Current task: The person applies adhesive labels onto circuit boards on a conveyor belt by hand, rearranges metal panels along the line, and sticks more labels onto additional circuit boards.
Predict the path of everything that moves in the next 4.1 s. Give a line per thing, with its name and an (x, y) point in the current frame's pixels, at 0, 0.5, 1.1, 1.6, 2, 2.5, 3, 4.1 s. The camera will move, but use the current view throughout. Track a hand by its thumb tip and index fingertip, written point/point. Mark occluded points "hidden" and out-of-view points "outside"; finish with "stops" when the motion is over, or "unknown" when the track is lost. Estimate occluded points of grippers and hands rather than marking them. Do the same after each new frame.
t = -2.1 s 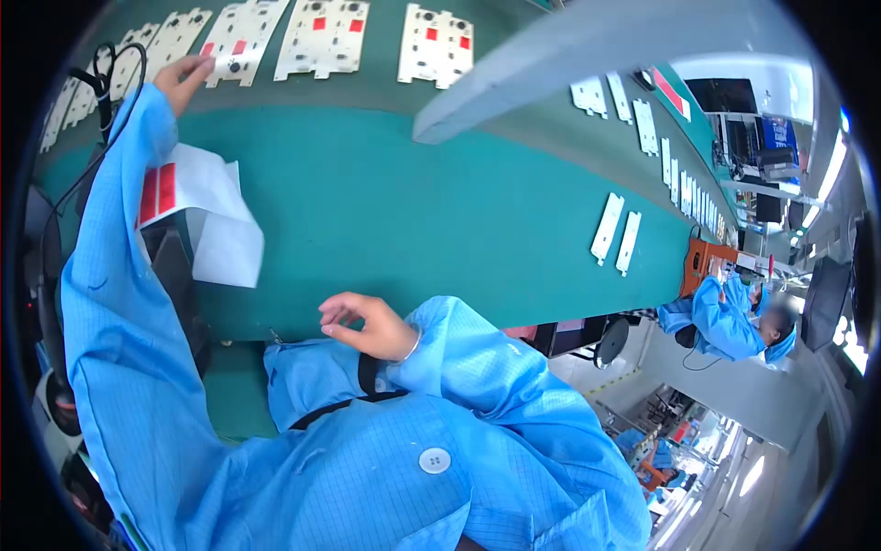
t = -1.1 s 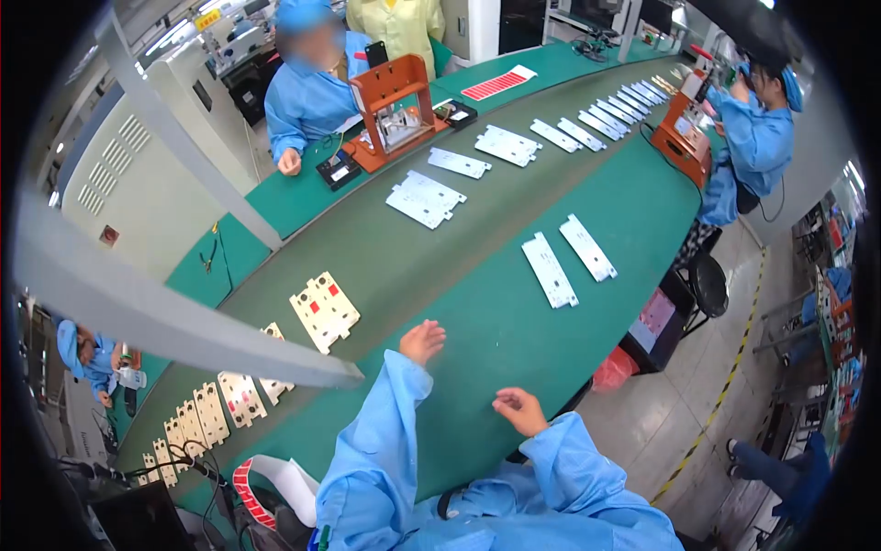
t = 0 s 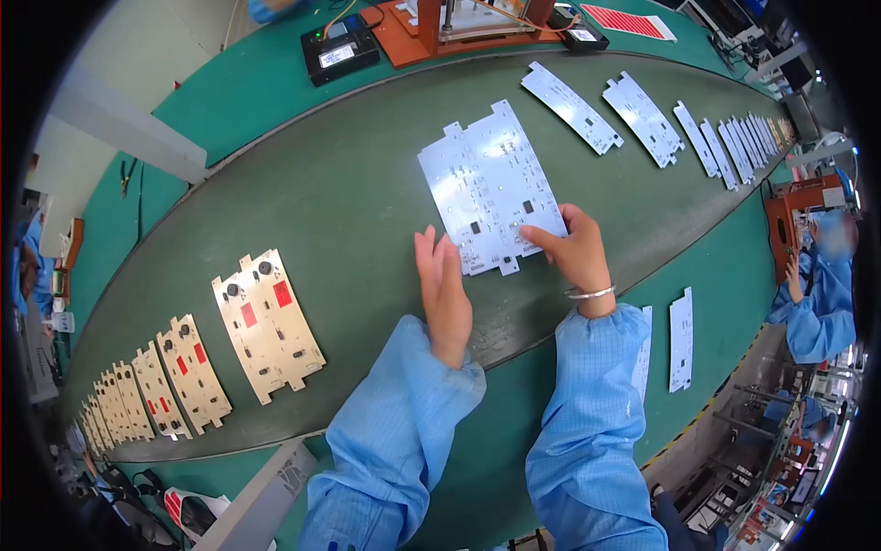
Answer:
white circuit board (first panel, half one): (465, 201) (477, 253) (467, 246) (465, 253) stops
white circuit board (first panel, half two): (515, 175) (543, 230) (530, 191) (532, 198) stops
white circuit board (second panel, half one): (636, 123) (636, 123) (636, 123) (637, 116) (660, 132) (562, 378) (565, 405) (543, 381)
white circuit board (second panel, half two): (652, 114) (652, 114) (652, 114) (653, 109) (679, 124) (624, 364) (618, 419) (683, 202)
left hand: (443, 247)/(421, 234) (482, 264)/(487, 252) (464, 261)/(461, 247) (470, 279)/(413, 243) (478, 302)/(454, 251) (576, 395)/(586, 376) (575, 412)/(581, 399) (539, 381)/(547, 367)
right hand: (524, 231)/(541, 222) (544, 272)/(553, 242) (535, 232)/(550, 198) (676, 151)/(668, 147) (679, 180)/(672, 172) (535, 455)/(534, 444) (599, 435)/(604, 418) (687, 216)/(698, 201)

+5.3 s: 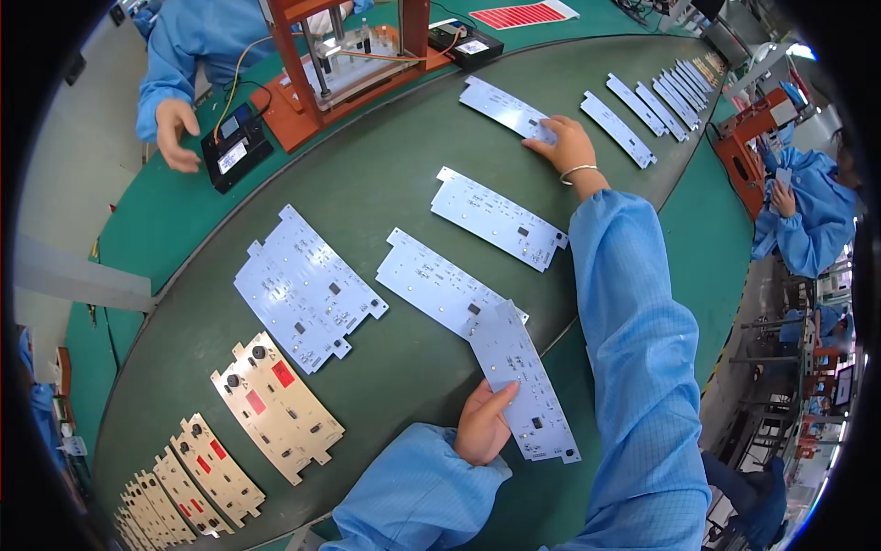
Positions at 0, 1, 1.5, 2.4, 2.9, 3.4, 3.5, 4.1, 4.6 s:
white circuit board (second panel, half one): (523, 382) (538, 187) (547, 177) stops
single white circuit board: (509, 112) (597, 152) stops
white circuit board (third panel, half one): (290, 306) (290, 306) (290, 306) (456, 363) (386, 359) (347, 365) (342, 366) (347, 388) (347, 388)
white circuit board (third panel, half two): (326, 271) (326, 271) (326, 271) (529, 344) (443, 311) (387, 327) (382, 339) (401, 352) (401, 352)
left hand: (510, 388)/(522, 369) (421, 402)/(491, 352) (527, 467)/(545, 475) (430, 390)/(439, 374) (382, 383)/(385, 357) (349, 389)/(338, 375) (352, 392)/(322, 379) (386, 477)/(325, 483) outside
right hand: (531, 143)/(547, 121) (544, 253)/(548, 200) (350, 299)/(374, 250) (542, 392)/(542, 370) (442, 387)/(455, 325) (405, 377)/(402, 324) (401, 363)/(404, 315) outside outside

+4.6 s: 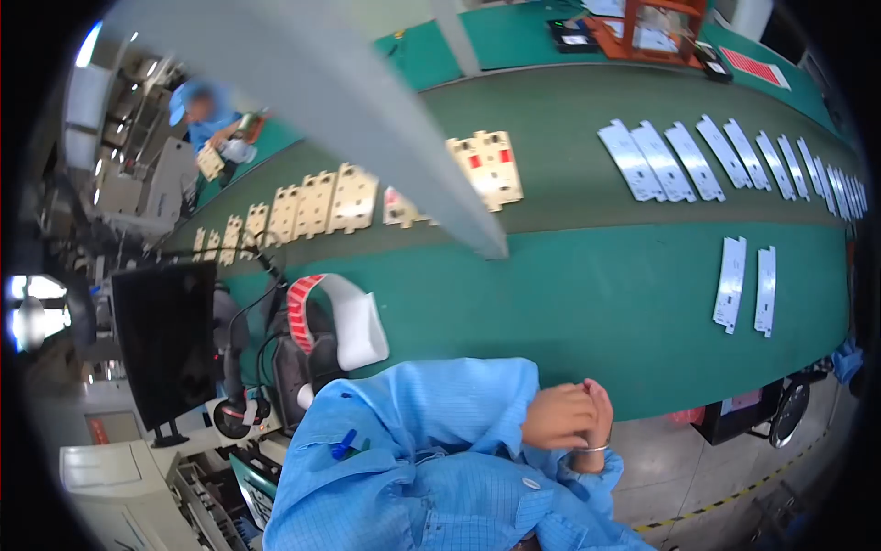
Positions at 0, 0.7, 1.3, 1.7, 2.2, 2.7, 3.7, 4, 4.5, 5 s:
strip of red labels on white backing: (301, 303) (294, 306) (281, 276) (277, 269) (273, 294) (306, 274) (311, 238) (306, 241) stops
red adhesive label: hidden hidden hidden hidden hidden hidden (348, 235) (337, 237) (357, 207) (378, 178)
left hand: (581, 445)/(592, 429) (289, 296)/(285, 295) (280, 274)/(282, 270) (287, 294)/(290, 283) (258, 343)/(258, 332) (263, 303)/(263, 285) (326, 244)/(327, 241) (320, 247)/(326, 242) (317, 241)/(322, 248) (309, 241)/(316, 249)
right hand: (596, 388)/(588, 381) (340, 318)/(348, 307) (302, 272)/(308, 266) (298, 266)/(303, 262) (269, 249)/(277, 246) (313, 220)/(317, 217) (338, 233)/(336, 220) (337, 235)/(337, 223) (336, 234)/(329, 227) (375, 183)/(383, 179)

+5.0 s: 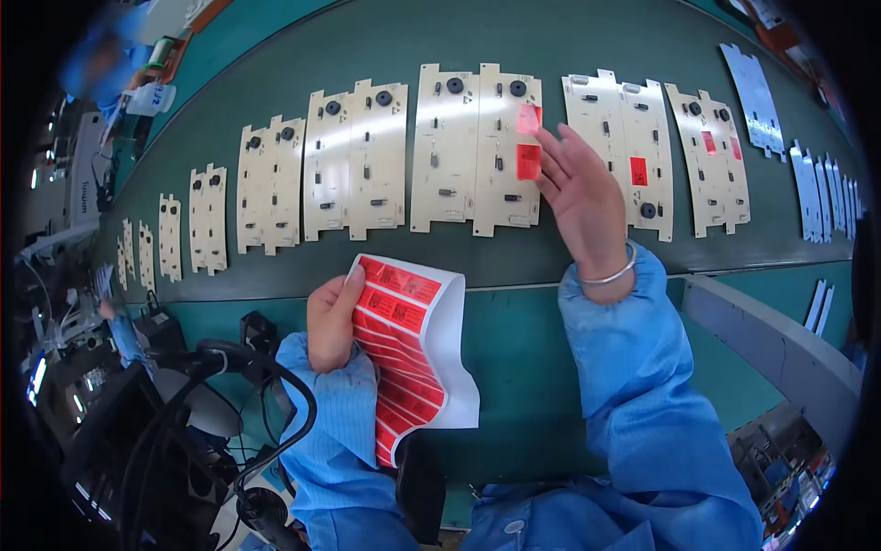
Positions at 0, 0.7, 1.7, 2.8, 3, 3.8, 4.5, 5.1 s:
strip of red labels on white backing: (402, 328) (403, 340) (382, 356) (373, 363) (370, 350) (358, 348) (347, 342) (342, 343)
red adhesive label: (529, 163) (517, 162) (462, 117) (459, 124) stops
red adhesive label: hidden hidden hidden hidden hidden (384, 295) (368, 143) (384, 138)
red adhesive label: hidden hidden hidden hidden hidden (400, 308) (365, 193) (376, 162)
red adhesive label: hidden hidden hidden hidden hidden (337, 293) (316, 280) (315, 282)
left hand: (353, 270)/(374, 284) (353, 290)/(376, 296) (328, 312)/(348, 315) (321, 328)/(332, 312) (319, 320)/(331, 307) (343, 332)/(343, 322) (320, 315)/(326, 310) (317, 317)/(322, 309)
right hand: (576, 147)/(558, 129) (582, 141)/(560, 129) (484, 107)/(506, 83) (457, 181)/(515, 113) (403, 191)/(452, 117) (378, 335)/(371, 299) (382, 158)/(385, 143) (409, 116)/(404, 119)

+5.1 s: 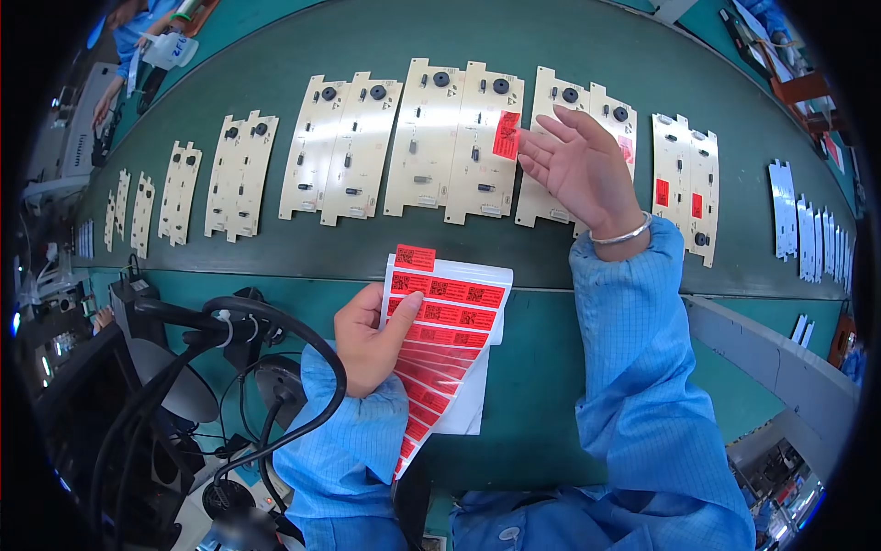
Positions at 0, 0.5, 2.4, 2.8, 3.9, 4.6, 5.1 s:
strip of red labels on white backing: (440, 331) (436, 331) hidden (390, 322) hidden (360, 331) (354, 332)
red adhesive label: (505, 145) (506, 162) hidden (558, 125) (452, 114) stops
red adhesive label: (414, 258) (410, 260) hidden (348, 227) hidden (334, 241) (329, 242)

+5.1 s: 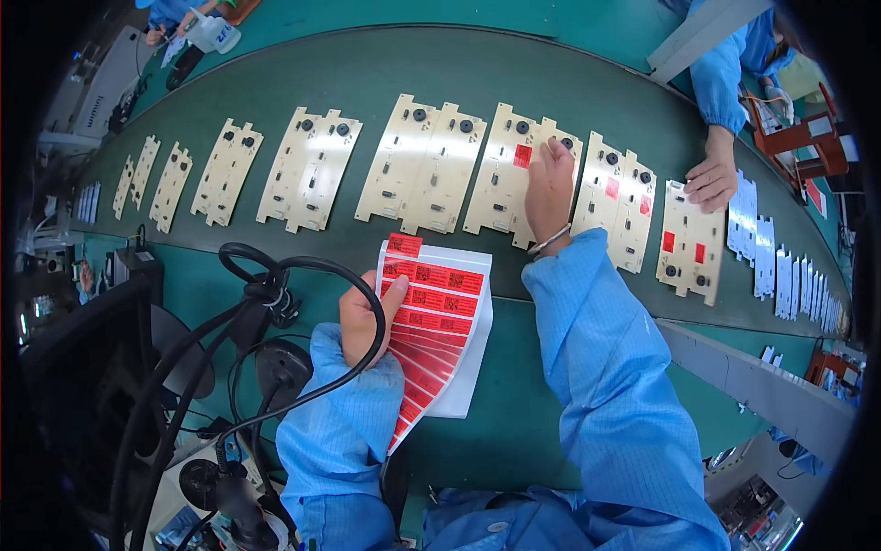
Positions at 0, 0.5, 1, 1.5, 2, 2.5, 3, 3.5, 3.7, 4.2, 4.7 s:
strip of red labels on white backing: (431, 324) (430, 320) (425, 313) (420, 315) (414, 317) (405, 315) (398, 314) (389, 320) (385, 318) stops
red adhesive label: (403, 245) (417, 247) (451, 166) (463, 150) (465, 152) (462, 153) (462, 153) (462, 153) (462, 153) hidden hidden
red adhesive label: hidden hidden hidden hidden hidden (384, 260) (375, 265) (375, 263) (364, 266) (412, 144) (410, 143)
right hand: (533, 162)/(549, 140) (491, 220)/(491, 189) (461, 191)/(465, 164) (503, 148)/(484, 148) (518, 134)/(498, 143) (489, 160)/(478, 145) (452, 224)/(443, 205) (378, 264)/(360, 242) (380, 251)/(367, 235) (423, 131)/(427, 125) (421, 143)/(419, 130)

